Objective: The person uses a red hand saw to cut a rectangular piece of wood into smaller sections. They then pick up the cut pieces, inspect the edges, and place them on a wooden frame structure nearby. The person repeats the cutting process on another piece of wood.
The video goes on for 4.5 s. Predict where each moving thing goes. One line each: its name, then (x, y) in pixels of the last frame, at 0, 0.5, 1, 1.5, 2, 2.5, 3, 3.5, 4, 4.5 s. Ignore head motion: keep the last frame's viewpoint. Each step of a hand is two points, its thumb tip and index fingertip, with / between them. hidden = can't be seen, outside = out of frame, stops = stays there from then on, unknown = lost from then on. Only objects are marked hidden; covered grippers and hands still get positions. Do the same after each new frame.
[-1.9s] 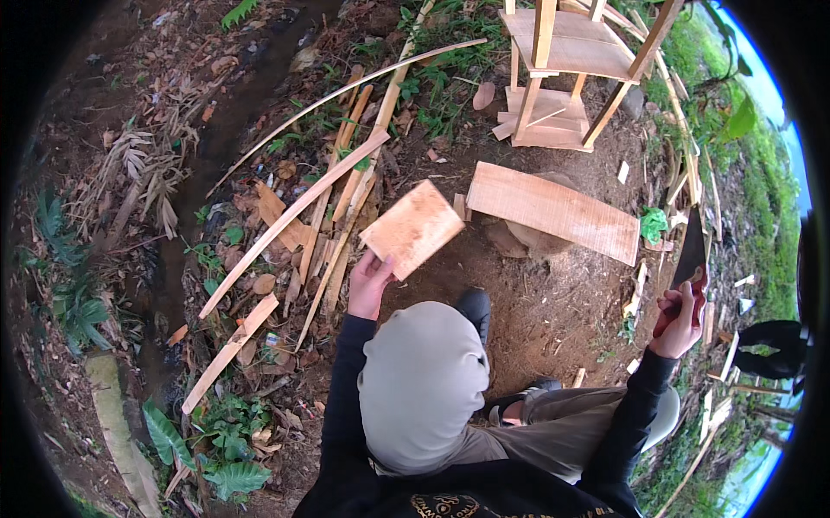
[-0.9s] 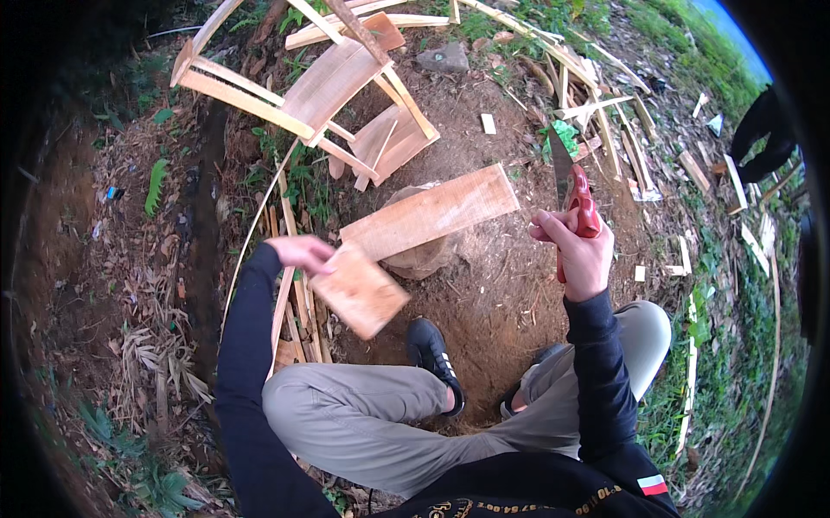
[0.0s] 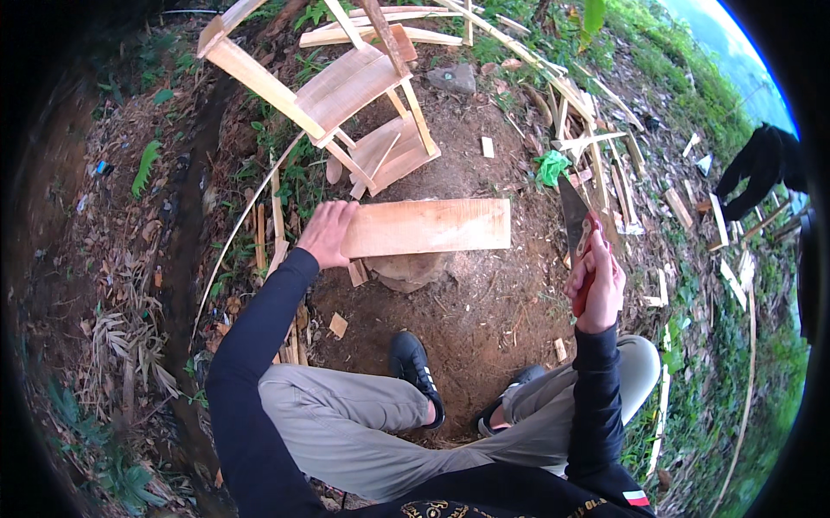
red-handled hand saw: (581, 237) (587, 239) (603, 223) (599, 228) (620, 249) (607, 243) (601, 242) (593, 251) (553, 266) (557, 264)
long wide wooden plank: (425, 227) (432, 216) (443, 219) (453, 217) (421, 251) (417, 194) (428, 215) (419, 217) (415, 208) (410, 211)
left hand: (346, 256)/(354, 203) (340, 253)/(348, 186) (348, 258)/(356, 188) (348, 237)/(368, 219) (356, 258)/(364, 259) (345, 247)/(358, 228) (334, 239)/(331, 242) (332, 239)/(337, 244) (319, 206)/(328, 206) (315, 204)/(333, 206)
right hand: (601, 234)/(588, 263) (552, 243)/(563, 251) (570, 244)/(594, 258) (587, 235)/(593, 249) (602, 245)/(607, 255) (598, 244)/(604, 254) (599, 244)/(604, 251) (581, 242)/(582, 250) (530, 275)/(550, 285) (539, 264)/(559, 273)

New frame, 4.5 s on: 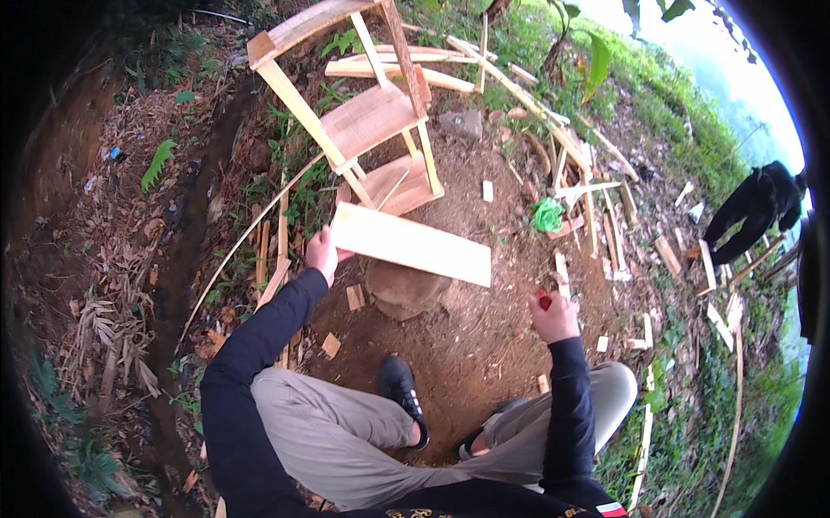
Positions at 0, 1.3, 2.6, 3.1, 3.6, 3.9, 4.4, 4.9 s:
red-handled hand saw: (543, 300) (469, 329) stops
long wide wooden plank: (412, 243) (421, 304) (397, 259) stops
narrow wooden slat: hidden hidden hidden (399, 192) (309, 230) (353, 319) (397, 292) (410, 297)
narrow wooden slat: hidden hidden hidden (394, 180) (317, 214) (347, 299) (384, 271) (403, 254)
left hand: (326, 226)/(342, 231) (353, 230)/(363, 245) (342, 230)/(343, 241) (376, 220)/(367, 209) (302, 258)/(301, 256) (325, 326)/(324, 320) (364, 269)/(369, 278) (365, 287)/(361, 281)
right hand: (527, 299)/(545, 308) (464, 299)/(471, 308) (538, 305)/(548, 286) (538, 303)/(545, 290) (508, 308)/(511, 300) (379, 329)/(373, 294) (412, 285)/(406, 261) (423, 252)/(416, 244)

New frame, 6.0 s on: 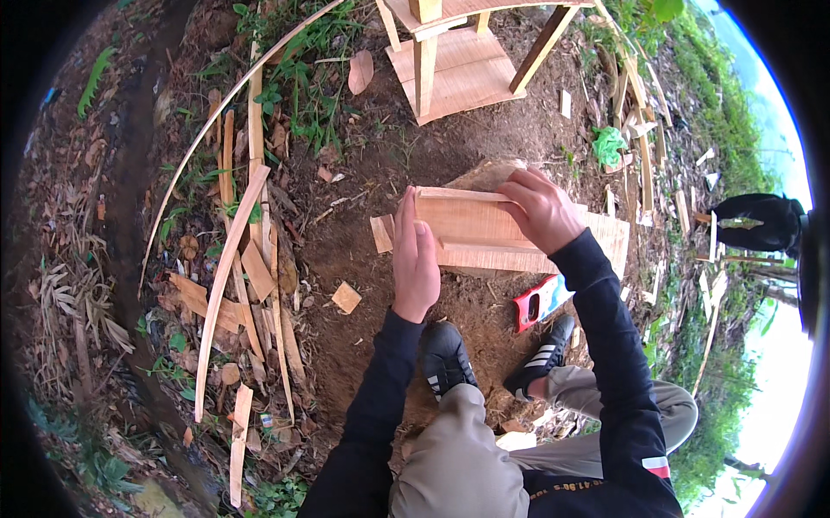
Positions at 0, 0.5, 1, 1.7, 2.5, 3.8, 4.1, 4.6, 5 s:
narrow wooden slat: (480, 197) (476, 194) (479, 191) (501, 195) (503, 197) (502, 192) (506, 187) stops
left hand: (422, 221)/(411, 189) (428, 222)/(417, 193) (420, 194)/(416, 175) (418, 195)/(414, 181) (417, 196)/(416, 183) (426, 194)/(423, 180) (430, 192)/(426, 178) (435, 189)/(429, 173) (436, 188)/(430, 172)
right hand: (505, 203)/(505, 189) (502, 201)/(502, 188) (507, 202)/(507, 186) (567, 212)/(573, 200) (570, 238)/(588, 218) (520, 276)/(513, 260) (525, 274)/(517, 259) stops

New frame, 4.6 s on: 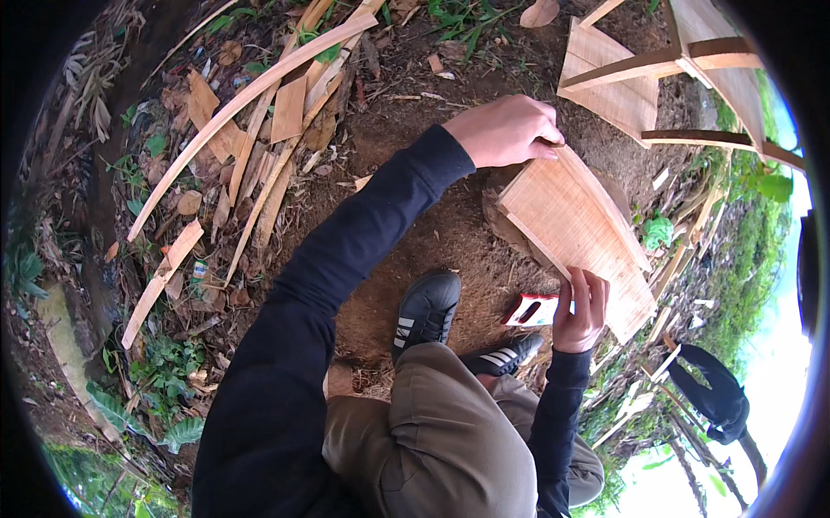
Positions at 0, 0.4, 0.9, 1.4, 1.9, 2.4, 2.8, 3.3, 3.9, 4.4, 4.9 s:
narrow wooden slat: (606, 201) (605, 201) (605, 200) (606, 199) (605, 200) (604, 200) (604, 200) (605, 201) (604, 206) (597, 200) (583, 205)
left hand: (555, 156)/(555, 139) (555, 156)/(555, 139) (556, 154)/(554, 138) (555, 153)/(555, 137) (554, 153)/(553, 137) (554, 153)/(553, 137) (554, 153)/(553, 137) (548, 152)/(553, 136) (548, 154)/(552, 140) (544, 159)/(557, 143) (540, 189)/(553, 144)
right hand: (570, 281)/(574, 267) (570, 279)/(574, 267) (565, 271)/(580, 249) (556, 268)/(577, 241) (555, 269)/(575, 241) (556, 269)/(576, 241) (555, 270)/(580, 242) (557, 272)/(583, 247) (555, 273)/(581, 246) (601, 256)/(631, 235) (588, 246)/(614, 224)

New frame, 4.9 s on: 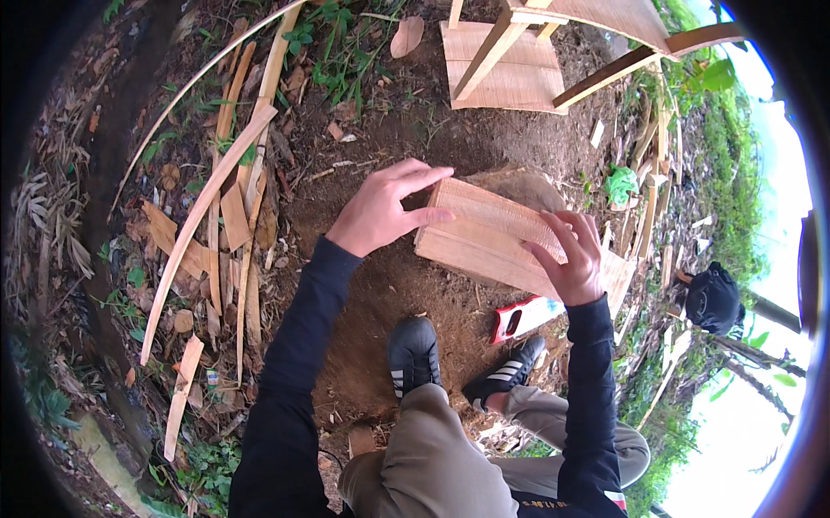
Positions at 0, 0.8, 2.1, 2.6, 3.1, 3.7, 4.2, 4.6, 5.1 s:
long wide wooden plank: (523, 243) (523, 243) (523, 243) (523, 243) (523, 243) (525, 228) (518, 223) (499, 201) (518, 187)
narrow wooden slat: (482, 262) (482, 262) (482, 262) (480, 244) (480, 241) (488, 242) (468, 226) (451, 202) (483, 181)
narrow wooden slat: (503, 212) (505, 210) (520, 218) (520, 218) (520, 218) (520, 213) (494, 193) (476, 173) (515, 160)
left hand: (452, 218)/(451, 168) (449, 207)/(451, 164) (334, 324)/(328, 289) (397, 308)/(393, 282) (419, 239)/(428, 208) (422, 157)/(391, 168) (421, 141)/(405, 149) (408, 126)/(382, 144) (468, 82)/(431, 90)
right hand: (531, 245)/(547, 213) (529, 241)/(547, 210) (645, 380)/(664, 357) (508, 280)/(509, 244) (523, 266)/(517, 244) (550, 253)/(572, 218) (588, 230)/(601, 216) (621, 229)/(624, 208) (535, 240)/(558, 200)

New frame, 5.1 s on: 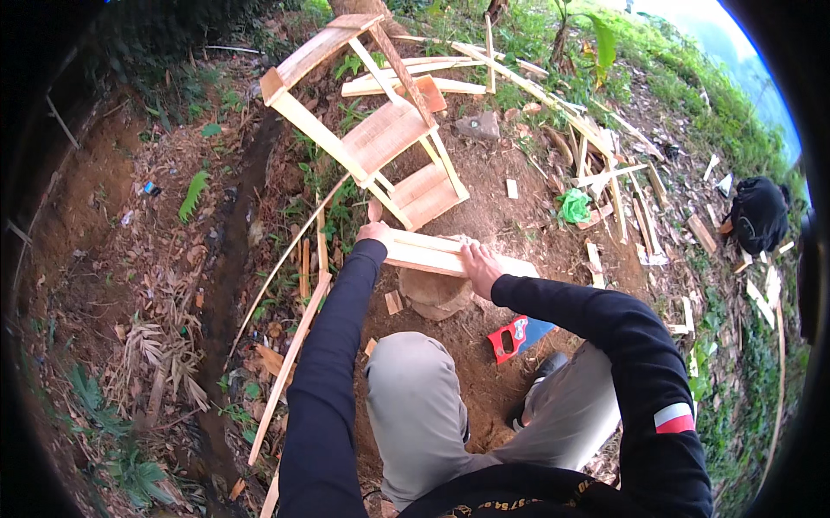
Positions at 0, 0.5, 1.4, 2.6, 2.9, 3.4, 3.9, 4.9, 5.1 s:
long wide wooden plank: (454, 256) (453, 255) (437, 245) (431, 286) (423, 284) (432, 287) stops
narrow wooden slat: (425, 263) hidden hidden (460, 292) (451, 291) (458, 291) stops
narrow wooden slat: (429, 242) hidden hidden (459, 265) (449, 264) (454, 267) (454, 267) (455, 267) (446, 264)
left hand: (384, 221)/(377, 233) (411, 233)/(400, 247) (423, 218)/(426, 205) (476, 320)/(469, 288) (392, 375)/(396, 363) (352, 497)/(356, 483) (370, 470)/(407, 485) (430, 278)/(422, 255) (414, 275)/(409, 262)
right hand: (473, 278)/(464, 246) (497, 269)/(495, 267) (471, 278)/(452, 270) (492, 256)/(494, 259) (481, 254)/(484, 256) (545, 305)/(548, 290) (518, 268)/(520, 264) (491, 258)/(484, 243) (488, 246)/(486, 241)

